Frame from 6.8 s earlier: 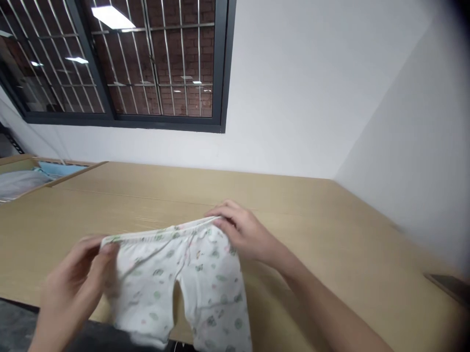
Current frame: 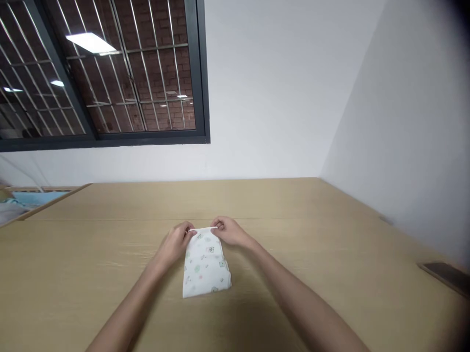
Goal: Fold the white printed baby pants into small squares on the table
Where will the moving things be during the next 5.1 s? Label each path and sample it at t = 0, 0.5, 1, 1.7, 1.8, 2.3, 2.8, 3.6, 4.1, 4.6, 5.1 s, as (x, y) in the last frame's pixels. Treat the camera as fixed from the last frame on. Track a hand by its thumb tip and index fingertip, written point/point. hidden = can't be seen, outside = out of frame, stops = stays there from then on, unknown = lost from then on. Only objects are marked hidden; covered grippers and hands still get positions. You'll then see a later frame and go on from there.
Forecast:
white printed baby pants: (206, 263) (208, 263) (205, 254) (205, 262) (206, 263) (205, 259) (203, 242) (205, 236) (204, 241) (204, 241) (209, 237)
left hand: (194, 230)/(194, 234) (200, 253)/(198, 240) (211, 319)/(205, 298) (207, 312)/(205, 286) (199, 305)/(203, 286) (186, 283)/(194, 274) (188, 230)/(189, 236) (211, 249)/(205, 231) (206, 252)/(194, 231) (202, 254)/(201, 234) (196, 240)/(197, 236)
right hand: (213, 231)/(211, 229) (206, 234)/(204, 225) (182, 300)/(172, 279) (206, 239)/(201, 226) (211, 235)/(207, 222) (226, 299)/(213, 272) (216, 231)/(211, 231) (203, 248)/(199, 232) (212, 239)/(212, 224) (213, 252)/(207, 232) (218, 230)/(219, 221)

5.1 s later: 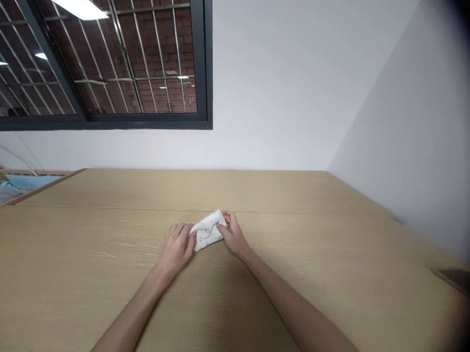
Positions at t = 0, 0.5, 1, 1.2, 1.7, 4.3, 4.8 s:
white printed baby pants: (208, 231) (211, 239) (205, 239) (208, 235) (205, 241) hidden hidden
left hand: (194, 234)/(196, 230) (199, 246)/(199, 234) (215, 258)/(214, 254) (224, 271)/(220, 262) (222, 274)/(216, 253) unknown
right hand: (218, 224)/(219, 215) (217, 225)/(221, 218) (208, 232)/(199, 220) (202, 245)/(190, 242) (210, 236)/(204, 223) outside outside

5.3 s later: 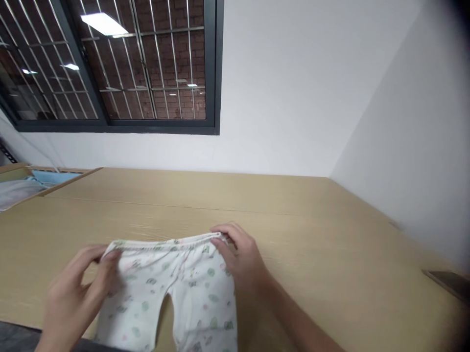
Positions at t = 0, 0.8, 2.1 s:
white printed baby pants: (170, 286) (206, 253) (206, 253)
left hand: (114, 257)/(115, 255) (188, 213)/(185, 213) (266, 332)/(261, 323)
right hand: (216, 238)/(210, 234) (230, 211)/(226, 211) (231, 210)/(232, 209)

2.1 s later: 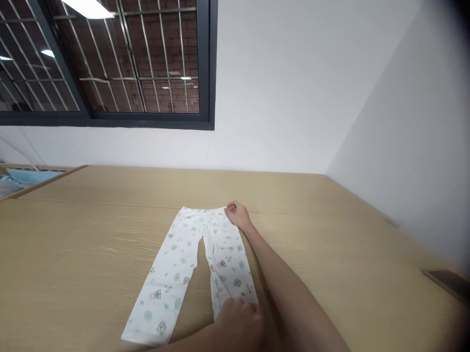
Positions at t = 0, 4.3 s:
white printed baby pants: (200, 257) (193, 277)
right hand: (227, 209)/(228, 208) (185, 228)/(179, 216)

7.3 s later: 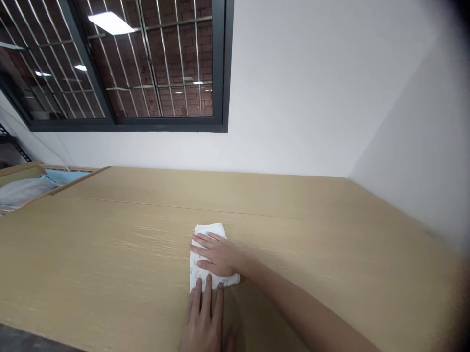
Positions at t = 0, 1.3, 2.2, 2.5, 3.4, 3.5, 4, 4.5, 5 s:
white printed baby pants: (212, 259) (211, 246) (211, 234) (209, 233) (211, 236) (211, 236) (217, 236) (222, 242) (221, 236)
left hand: (221, 318)/(221, 286) (196, 267)/(199, 263) (205, 231)/(200, 218) (219, 243)/(209, 225) (214, 248)/(208, 232) (210, 249)/(209, 231) (209, 235)/(205, 229) (214, 252)/(211, 240) (235, 279)/(231, 259)
right hand: (198, 264)/(189, 248) (228, 255)/(223, 255) (217, 229)/(215, 215) (208, 244)/(204, 226) (220, 248)/(213, 227) (224, 245)/(214, 226) (225, 218)/(230, 211) (226, 224)/(229, 219) (200, 260)/(191, 248)

